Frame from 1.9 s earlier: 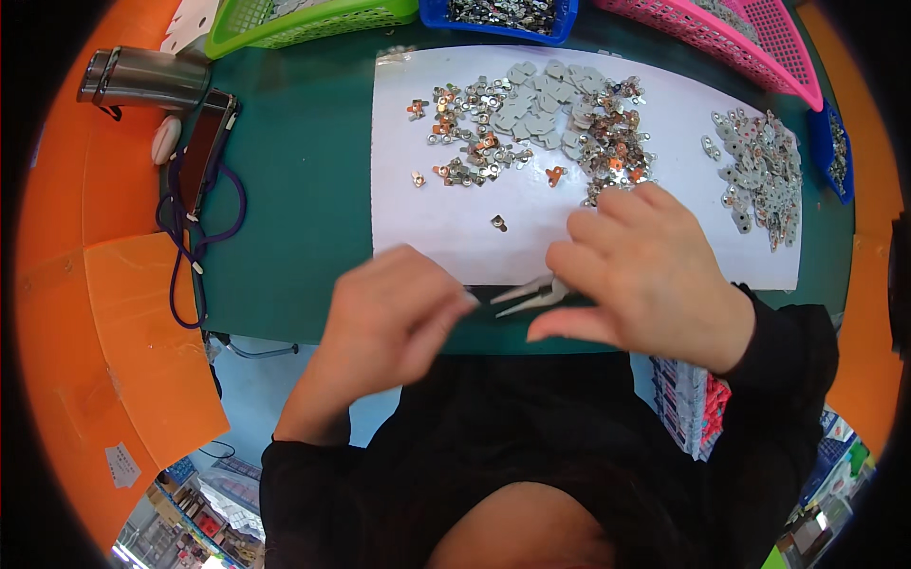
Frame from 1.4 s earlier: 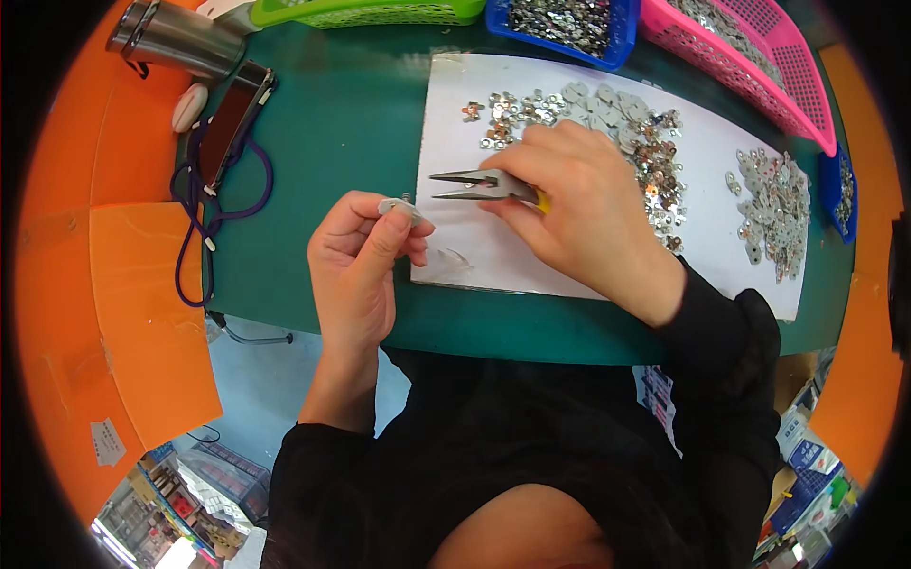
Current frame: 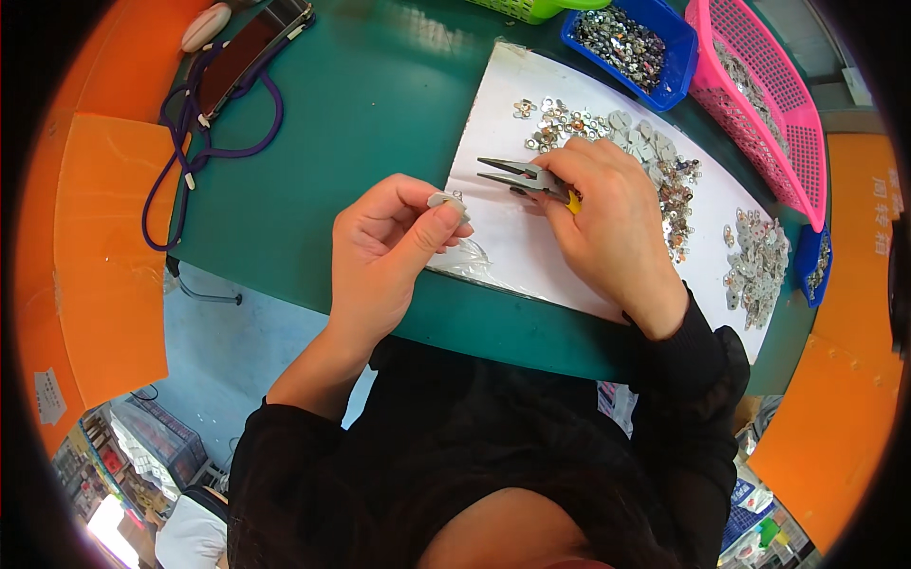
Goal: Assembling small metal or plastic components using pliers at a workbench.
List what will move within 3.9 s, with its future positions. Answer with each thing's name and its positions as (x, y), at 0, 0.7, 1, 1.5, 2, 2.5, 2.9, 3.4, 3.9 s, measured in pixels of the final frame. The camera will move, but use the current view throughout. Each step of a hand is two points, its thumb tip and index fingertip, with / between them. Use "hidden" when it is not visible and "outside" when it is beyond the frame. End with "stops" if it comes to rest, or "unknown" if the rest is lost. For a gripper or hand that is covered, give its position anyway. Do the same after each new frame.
yellow-handled needle-nose pliers: (542, 179) (605, 215) (621, 250) (635, 234) (611, 291) (612, 333) (630, 283) (614, 281) (613, 313)
small gray disc: (447, 205) (516, 237) (552, 229) (569, 270) (542, 256) (548, 282) (545, 282) (546, 286) (553, 267)
small metal contact clip: hidden (560, 239) (569, 251) (585, 272) (555, 265) (567, 277) (563, 277) (553, 278) (554, 267)
left hand: (448, 205)/(448, 209) (519, 243)/(522, 228) (532, 220)/(558, 226) (556, 277)/(569, 267) (541, 262)/(544, 257) (548, 277)/(578, 256) (554, 280)/(581, 262) (557, 278)/(578, 249) (561, 261)/(563, 261)
right hand: (545, 193)/(546, 172) (569, 235)/(572, 216) (601, 233)/(606, 216) (596, 264)/(596, 270) (576, 291)/(578, 257) (577, 284)/(600, 268) (625, 283)/(645, 239) (632, 284)/(633, 236) (609, 327)/(627, 329)

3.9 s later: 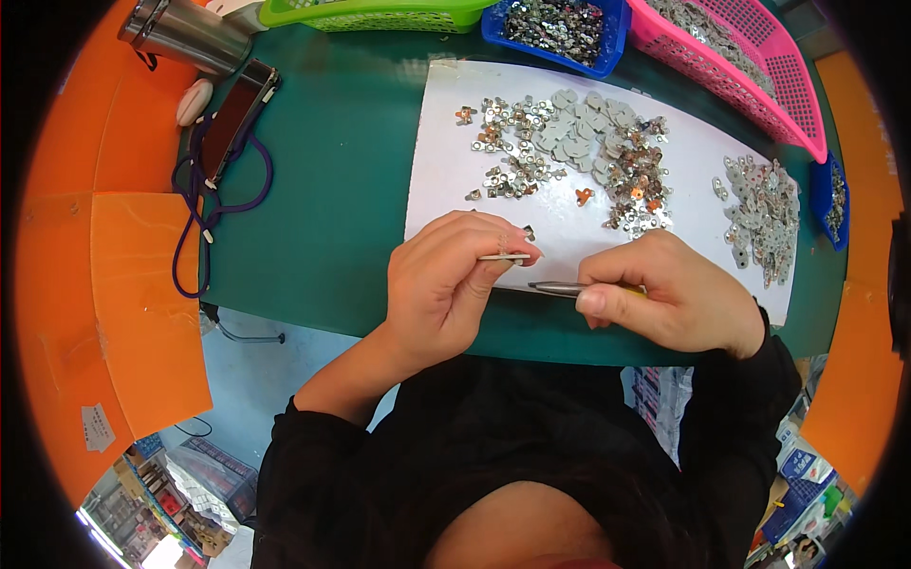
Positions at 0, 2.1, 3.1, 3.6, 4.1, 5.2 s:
yellow-handled needle-nose pliers: (587, 292) (600, 243) (606, 257) (760, 241) (701, 189) (644, 247)
small gray disc: (504, 256) (529, 247) (531, 254) hidden hidden hidden
left hand: (506, 249)/(518, 249) (520, 251)/(512, 248) (532, 258)/(527, 265) (545, 247)/(556, 238) (540, 176)/(538, 167) (579, 160)/(571, 145)
right hand: (580, 306)/(609, 307) (601, 272)/(641, 248) (608, 279)/(649, 258) (745, 242)/(759, 255) (685, 186)/(698, 172) (626, 247)/(631, 230)

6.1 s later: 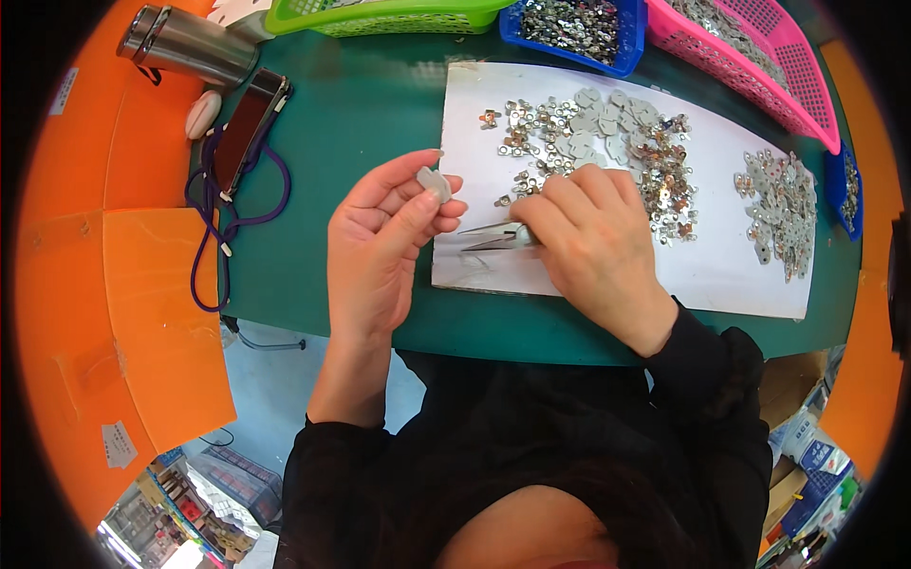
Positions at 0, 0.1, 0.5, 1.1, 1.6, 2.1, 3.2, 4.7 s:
yellow-handled needle-nose pliers: (518, 235) (555, 219) (607, 210) (608, 214) (609, 244) (605, 275) (622, 295) (602, 288)
small gray disc: (434, 184) (444, 191) (529, 225) (553, 239) (567, 282) (571, 304) (562, 279) (558, 261)
small metal contact clip: hidden hidden (548, 237) (560, 255) (577, 287) hidden (570, 277) (563, 263)
left hand: (425, 192)/(429, 153) (443, 199)/(442, 160) (520, 238)/(500, 211) (538, 264)/(537, 250) (563, 290)/(560, 252) (543, 309)/(550, 315) (542, 277)/(542, 271) (547, 264)/(551, 246)
right hand: (546, 232)/(528, 216) (556, 225)/(543, 209) (558, 240)/(558, 244) (565, 242)/(563, 245) (579, 278)/(577, 281) (595, 296)/(603, 276) (592, 277)/(591, 261) (599, 306)/(625, 346)

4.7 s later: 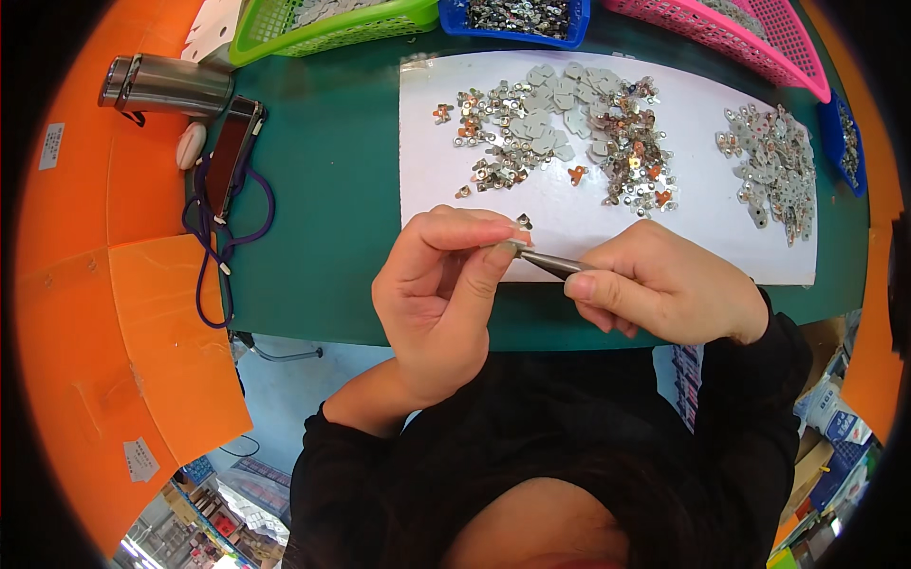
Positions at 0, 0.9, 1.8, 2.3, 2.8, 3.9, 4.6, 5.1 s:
yellow-handled needle-nose pliers: (572, 270) (611, 228) (594, 268) (595, 183) (608, 182) (611, 201) (619, 260) (593, 215)
small gray disc: (512, 246) (539, 235) (536, 270) (502, 228) (548, 237) (558, 243) (537, 236) (530, 224)
small metal contact clip: (518, 248) (545, 238) hidden hidden hidden hidden hidden hidden
small metal contact clip: hidden hidden hidden hidden (549, 221) (572, 236) (543, 229) (533, 212)
left hand: (504, 251)/(502, 232) (524, 230)/(538, 211) (530, 275)/(536, 252) (496, 239)/(478, 207) (542, 245)/(525, 218) (536, 239)/(533, 237) (522, 233)/(523, 220) (508, 228)/(508, 206)
right hand: (566, 289)/(605, 329) (607, 258)/(652, 225) (592, 294)/(634, 270) (618, 191)/(595, 163) (571, 222)/(573, 220) (606, 219)/(596, 192) (581, 267)/(589, 222) (566, 246)/(603, 200)

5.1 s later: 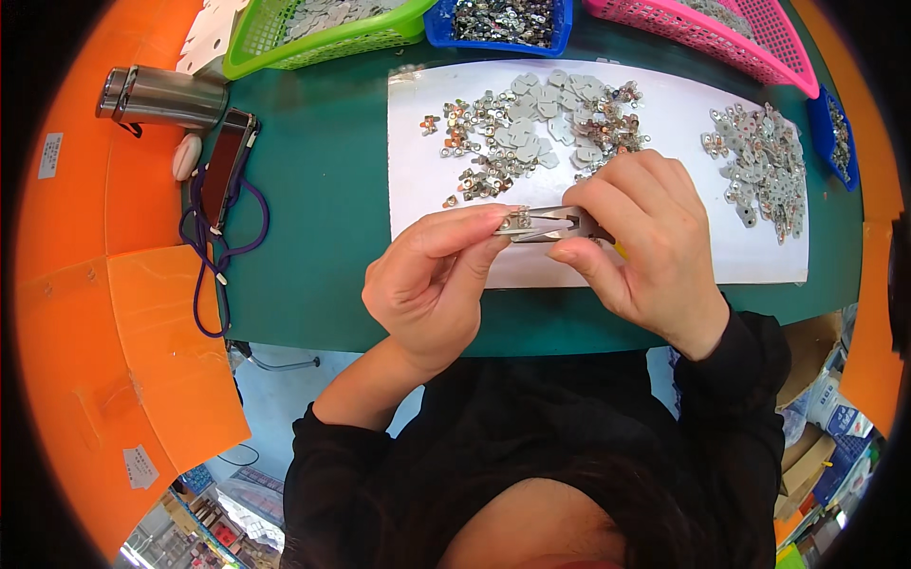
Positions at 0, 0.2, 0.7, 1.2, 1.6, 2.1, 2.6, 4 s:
yellow-handled needle-nose pliers: (578, 222) (569, 229) (567, 235) (572, 270) (569, 279) (546, 276) (597, 234) (586, 261)
small gray disc: (515, 232) (517, 237) (522, 233) (490, 245) (506, 265) (497, 267) (516, 257) (526, 280)
small metal contact clip: (518, 220) (520, 226) (522, 228) (494, 242) hidden hidden hidden hidden
left hand: (494, 236)/(493, 215) (494, 241)/(490, 221) (492, 236)/(514, 216) (463, 225)/(475, 222) (496, 250)/(492, 245) (486, 255)/(486, 262) (501, 244)/(500, 247) (514, 263)/(514, 265)
right hand: (551, 253)/(587, 206) (536, 261)/(577, 213) (531, 262)/(579, 231) (575, 261)/(600, 296) (557, 253)/(604, 326) (543, 278)/(587, 313) (597, 245)/(638, 234) (580, 274)/(633, 256)

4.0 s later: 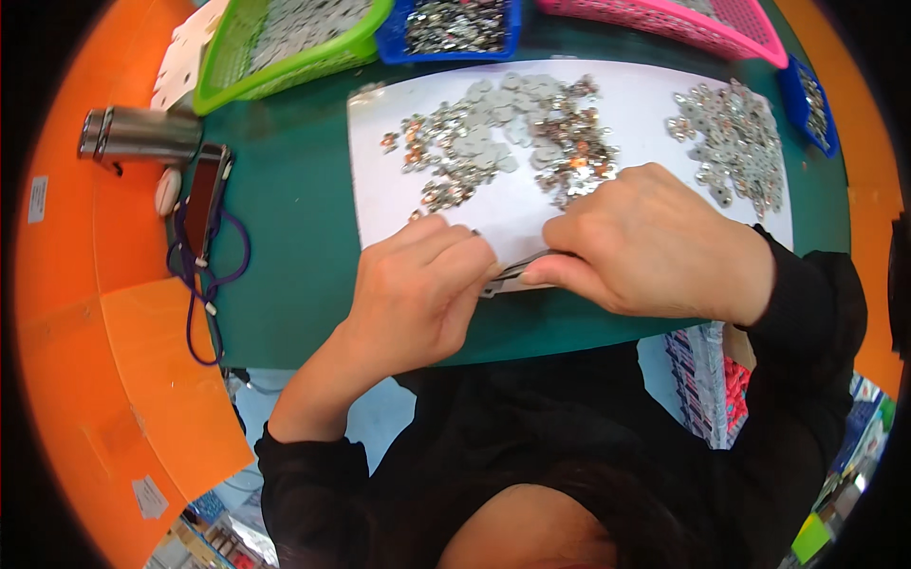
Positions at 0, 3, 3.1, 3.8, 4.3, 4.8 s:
yellow-handled needle-nose pliers: (551, 260) (769, 157) (766, 148) (642, 156) (631, 165) (647, 159)
right hand: (544, 275)/(600, 250) (752, 147)/(763, 142) (752, 142)/(764, 135) (623, 159)/(628, 141) (604, 164)/(608, 155) (609, 166)/(615, 156)

